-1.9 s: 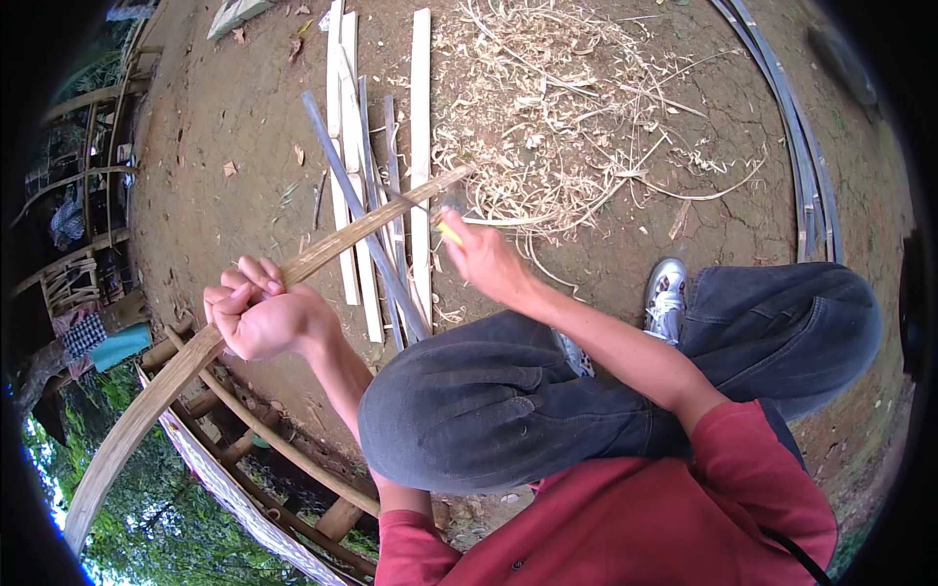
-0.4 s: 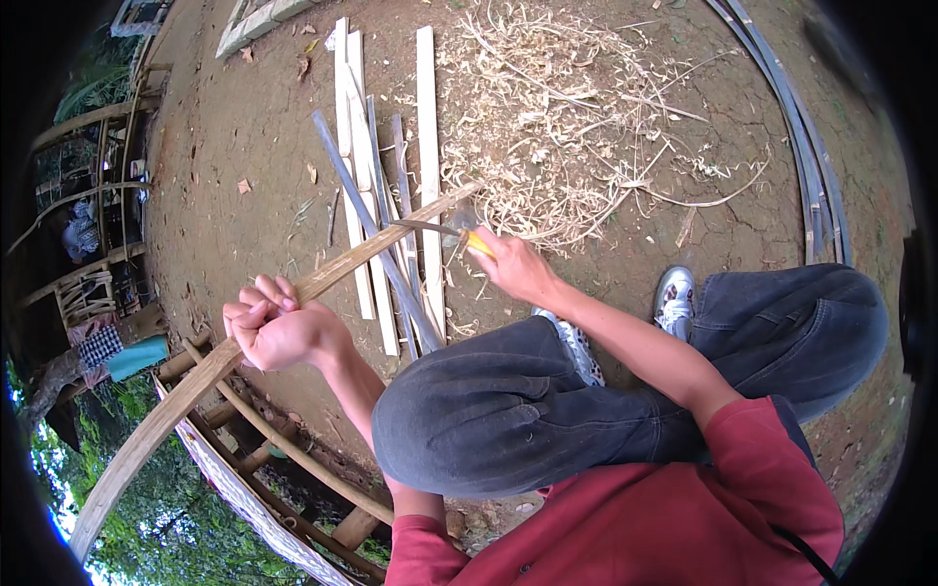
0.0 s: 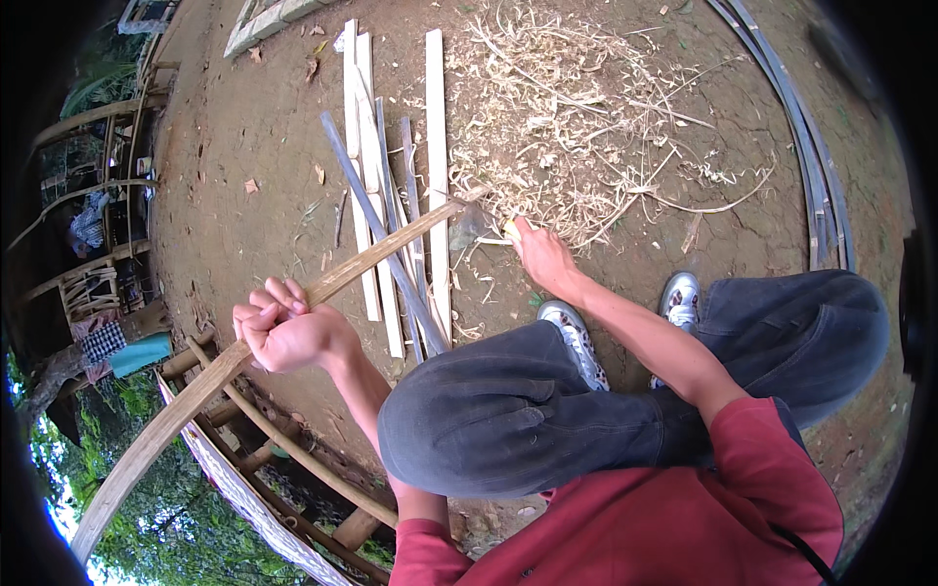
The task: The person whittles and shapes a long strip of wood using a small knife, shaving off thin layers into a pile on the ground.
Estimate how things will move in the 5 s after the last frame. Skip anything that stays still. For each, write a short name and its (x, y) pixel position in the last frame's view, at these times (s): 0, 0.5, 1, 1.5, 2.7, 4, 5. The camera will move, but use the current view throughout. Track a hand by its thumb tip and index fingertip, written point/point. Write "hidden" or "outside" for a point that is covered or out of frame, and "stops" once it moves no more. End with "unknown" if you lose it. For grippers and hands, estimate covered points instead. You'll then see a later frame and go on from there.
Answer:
small knife with yellow handle: (506, 227) (492, 223) (493, 221) (486, 214) (465, 214) (477, 205) (466, 217)
right hand: (509, 238)/(515, 232) (502, 243)/(509, 235) (511, 241)/(512, 222) (514, 242)/(489, 211) (501, 238)/(481, 209) (509, 226)/(485, 204) (496, 242)/(473, 218)

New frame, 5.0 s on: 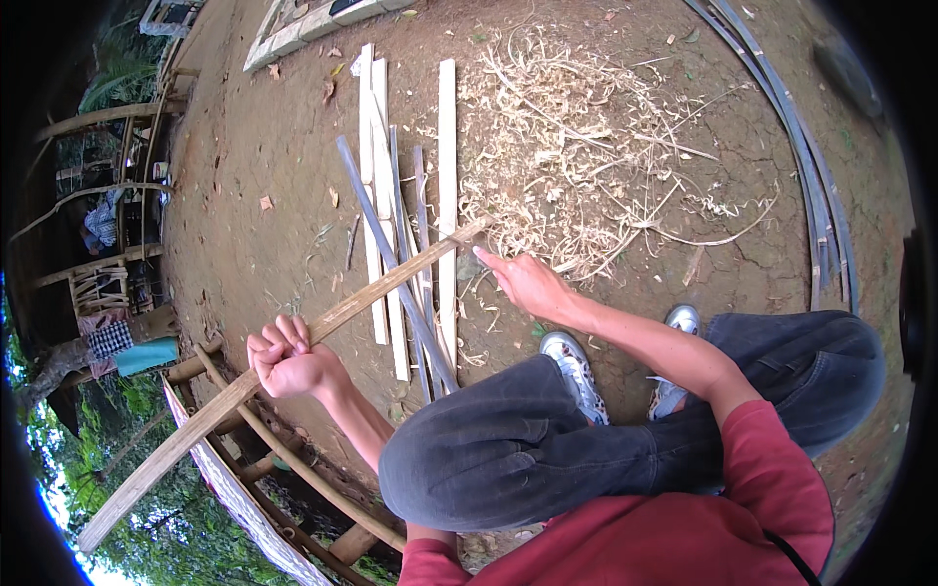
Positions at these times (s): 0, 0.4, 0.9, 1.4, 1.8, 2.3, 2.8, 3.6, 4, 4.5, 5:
long pale bamboo strip: (317, 330) (318, 328) (320, 321) (319, 327) (309, 325) (350, 308) (348, 309) (343, 306) (338, 308) stops
small knife with yellow handle: (475, 249) (469, 246) (459, 247) (478, 246) (479, 228) (502, 258) (501, 249) (521, 236) (490, 246) (514, 243) (496, 244)
left hand: (277, 342)/(275, 362) (274, 346)/(273, 365) (273, 339)/(272, 359) (273, 344)/(270, 363) (259, 336)/(259, 359) (299, 315)/(294, 340) (298, 309)/(296, 335) (294, 316)/(289, 335) (289, 313)/(285, 335) (285, 318)/(282, 337) (282, 322)/(278, 341)
right hand: (504, 275)/(482, 251) (501, 265)/(480, 247) (498, 266)/(474, 243) (499, 267)/(480, 246) (502, 254)/(487, 230) (525, 286)/(509, 252) (521, 273)/(505, 243) (536, 263)/(520, 237) (520, 272)/(503, 243) (534, 268)/(519, 244) (526, 271)/(505, 238)

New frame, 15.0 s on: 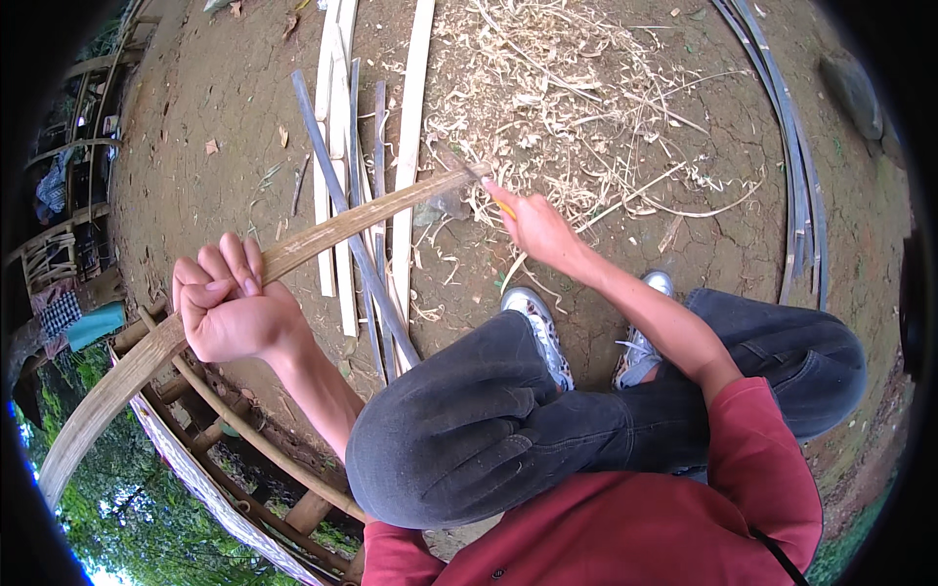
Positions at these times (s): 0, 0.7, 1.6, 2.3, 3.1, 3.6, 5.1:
long pale bamboo strip: (276, 259) (281, 251) (291, 247) (291, 235) (73, 223) (119, 71) outside
small knife with yellow handle: (485, 185) (512, 181) (410, 217) (504, 178) (692, 56) (692, 62) (624, 11)
left hand: (215, 277)/(212, 307) (222, 267)/(215, 298) (232, 267)/(225, 298) (236, 261)/(225, 290) (77, 212)/(88, 218) (132, 32)/(124, 63) unknown
right hand: (516, 214)/(493, 181) (533, 206)/(514, 177) (443, 255)/(416, 200) (523, 209)/(508, 176) (716, 78)/(715, 52) (703, 81)/(707, 57) (577, 61)/(595, 39)

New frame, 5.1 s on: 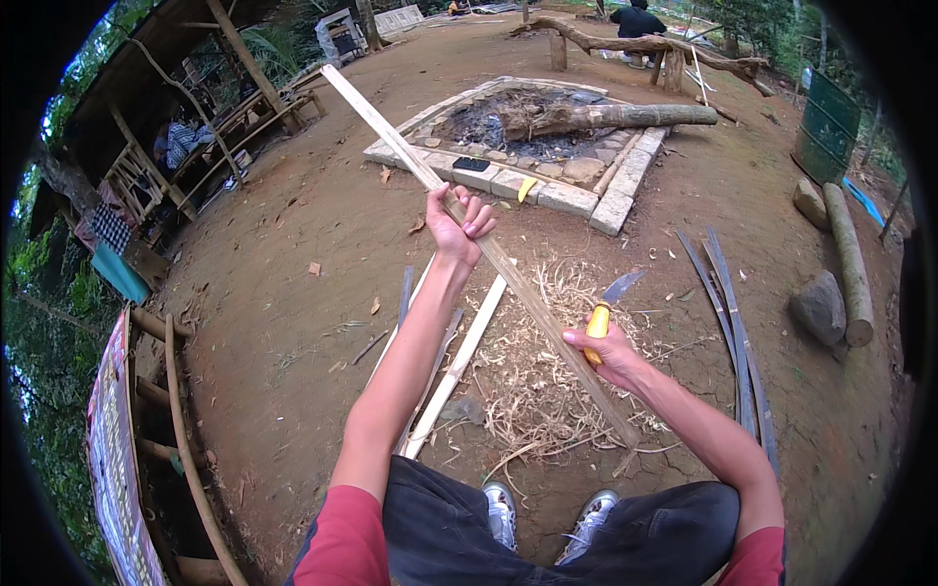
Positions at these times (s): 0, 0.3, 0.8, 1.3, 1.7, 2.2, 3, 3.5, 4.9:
long pale bamboo strip: (481, 239) (491, 241) (527, 273) (593, 339) (618, 360) (691, 417) (718, 393) (718, 347) (718, 347)
small knife with yellow handle: (602, 308) (605, 307) (645, 314) (695, 416) (697, 459) (731, 469) (746, 416) (654, 248) (659, 248)
left hand: (443, 181)/(462, 202) (439, 182)/(477, 193) (492, 239)/(495, 240) (586, 313)/(589, 314) (611, 332)/(615, 337) (593, 367)/(597, 378) (607, 322)/(613, 325) (513, 371)/(519, 375) (354, 480)/(349, 482)
right hand: (570, 335)/(586, 323) (568, 335)/(586, 323) (612, 342)/(629, 326) (660, 444)/(678, 427) (658, 475)/(677, 464) (696, 472)/(715, 468) (730, 416)/(734, 417) (645, 253)/(651, 249) (653, 254)/(660, 248)

